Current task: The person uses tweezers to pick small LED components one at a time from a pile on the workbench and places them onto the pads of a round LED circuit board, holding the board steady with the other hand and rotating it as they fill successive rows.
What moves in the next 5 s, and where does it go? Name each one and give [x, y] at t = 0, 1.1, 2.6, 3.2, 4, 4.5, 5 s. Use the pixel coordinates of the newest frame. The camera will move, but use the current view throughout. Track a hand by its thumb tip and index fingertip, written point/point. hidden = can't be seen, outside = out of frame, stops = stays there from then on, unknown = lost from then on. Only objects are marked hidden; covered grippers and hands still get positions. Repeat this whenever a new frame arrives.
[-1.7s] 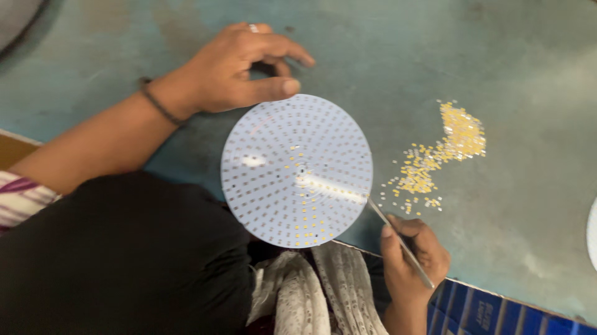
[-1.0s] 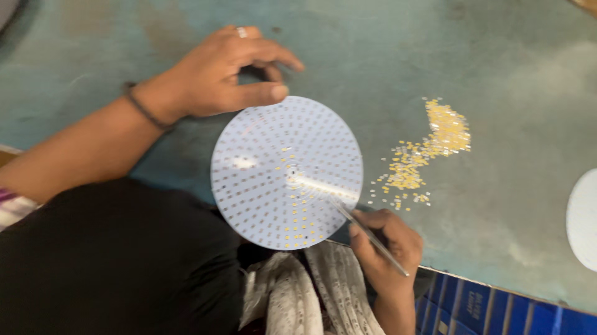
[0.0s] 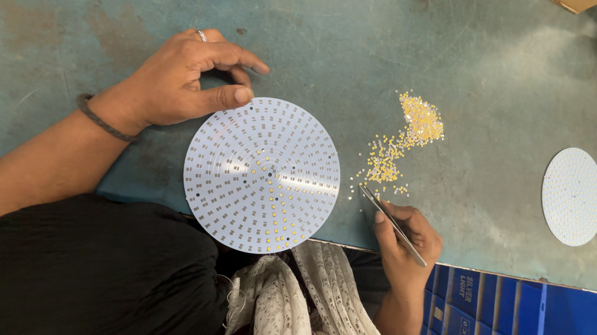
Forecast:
metal tweezers: [395, 227] [345, 237] [391, 214] [359, 224] [398, 223] stops
left hand: [248, 106]/[261, 74] [259, 99]/[266, 71] [250, 104]/[262, 74] [255, 100]/[264, 72] [244, 107]/[256, 74] stops
right hand: [381, 213]/[386, 207] [330, 227]/[338, 222] [378, 203]/[383, 197] [340, 219]/[348, 213] [384, 210]/[389, 206] [380, 215]/[387, 208] [380, 215]/[387, 208]

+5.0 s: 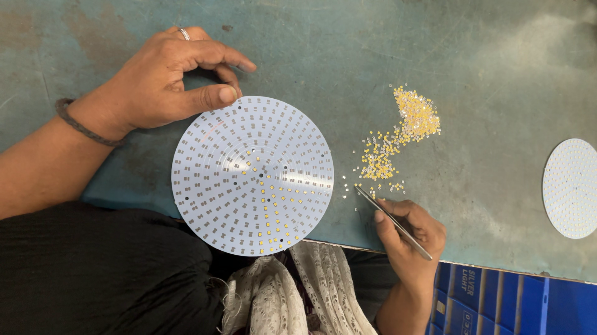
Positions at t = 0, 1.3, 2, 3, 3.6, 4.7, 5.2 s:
metal tweezers: [395, 223] [402, 217] [370, 223] [410, 228] [379, 234] [416, 221] [418, 223]
right hand: [379, 212]/[386, 205] [386, 206]/[392, 199] [350, 219]/[359, 215] [394, 214]/[400, 207] [360, 228]/[368, 225] [400, 210]/[406, 204] [400, 211]/[406, 204]

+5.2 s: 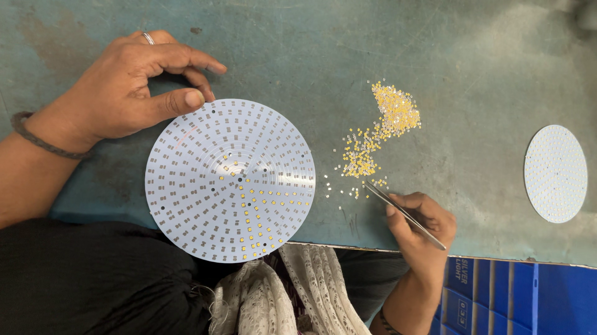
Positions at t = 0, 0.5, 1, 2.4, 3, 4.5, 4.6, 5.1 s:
metal tweezers: [406, 216] [373, 228] [363, 232] [399, 224] [358, 238] [376, 191] [368, 205] [389, 232]
left hand: [207, 107]/[219, 74] [212, 103]/[221, 69] [212, 104]/[221, 68] [206, 105]/[218, 72] [215, 100]/[222, 67] [232, 54]/[232, 40] [220, 60]/[217, 42] [191, 105]/[190, 75]
right hand: [388, 205]/[394, 198] [353, 221]/[360, 216] [346, 226]/[355, 220] [382, 213]/[389, 204] [336, 231]/[352, 232] [361, 183]/[363, 172] [356, 200]/[362, 191] [379, 216]/[383, 213]

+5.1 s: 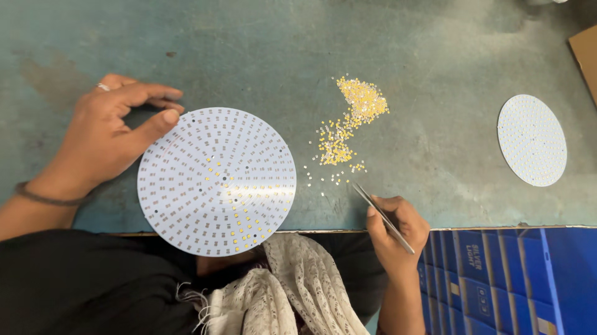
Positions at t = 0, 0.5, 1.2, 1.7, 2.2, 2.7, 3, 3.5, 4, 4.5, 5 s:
metal tweezers: [384, 219] [384, 224] [343, 221] [377, 216] [385, 212] [385, 211] [335, 224] [364, 209] [390, 202] [370, 213] [317, 231]
left hand: [178, 121]/[175, 95] [181, 129]/[177, 101] [194, 124]/[189, 94] [188, 124]/[185, 98] [185, 129]/[183, 102] [188, 124]/[181, 102] [195, 121]/[189, 94] [190, 124]/[186, 98] [182, 128]/[182, 103] [190, 123]/[186, 98] [197, 121]/[191, 95]
right hand: [372, 205]/[376, 202] [371, 213]/[378, 210] [326, 219]/[331, 211] [359, 208]/[363, 199] [370, 205]/[377, 198] [370, 202]/[373, 198] [320, 218]/[328, 215] [348, 200]/[350, 196] [377, 192]/[382, 187] [356, 200]/[362, 198] [302, 224]/[310, 219]

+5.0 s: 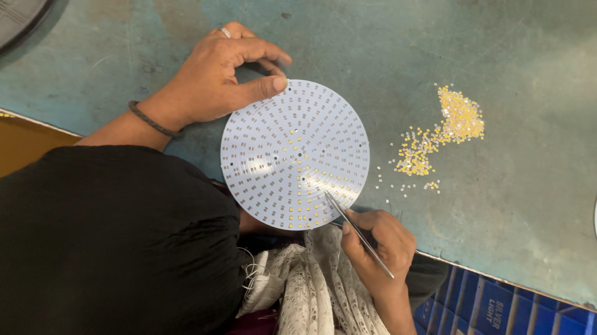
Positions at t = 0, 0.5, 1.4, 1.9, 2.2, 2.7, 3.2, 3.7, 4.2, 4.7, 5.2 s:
metal tweezers: [360, 235] [450, 237] [434, 254] [354, 237] [348, 234] [420, 246] [418, 232] [413, 231] [345, 245] [361, 252] [435, 250]
left hand: [282, 92]/[283, 64] [266, 95]/[272, 67] [265, 93]/[270, 69] [282, 91]/[282, 63] [284, 92]/[285, 64] [270, 92]/[274, 66] [271, 91]/[273, 66] [273, 93]/[275, 66] [279, 89]/[281, 63] [273, 88]/[275, 63] [262, 91]/[268, 65]
right hand: [346, 223]/[356, 222] [447, 219]/[454, 220] [423, 236]/[430, 238] [341, 222]/[354, 226] [333, 219]/[348, 223] [411, 225]/[418, 228] [409, 214]/[415, 215] [404, 214]/[410, 215] [333, 230]/[344, 231] [346, 236]/[357, 231] [427, 235]/[433, 235]

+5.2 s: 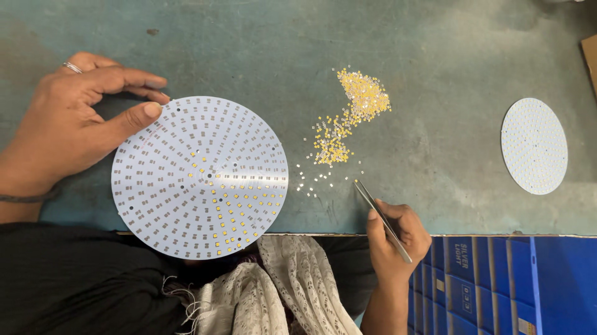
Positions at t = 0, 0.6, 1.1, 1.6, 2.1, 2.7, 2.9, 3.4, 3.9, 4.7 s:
metal tweezers: [383, 221] [383, 221] [303, 247] [355, 217] [352, 211] [363, 213] [359, 217] [357, 217] [348, 232] [348, 230]
left hand: [160, 114]/[160, 85] [162, 113]/[162, 85] [176, 103]/[172, 76] [175, 107]/[171, 79] stops
right hand: [374, 210]/[379, 208] [373, 207]/[380, 210] [288, 236]/[300, 237] [339, 197]/[343, 198] [342, 201]/[348, 194] [347, 201]/[353, 198] [344, 207]/[351, 204] [341, 208]/[348, 201] [331, 221]/[341, 222] [330, 216]/[340, 214]

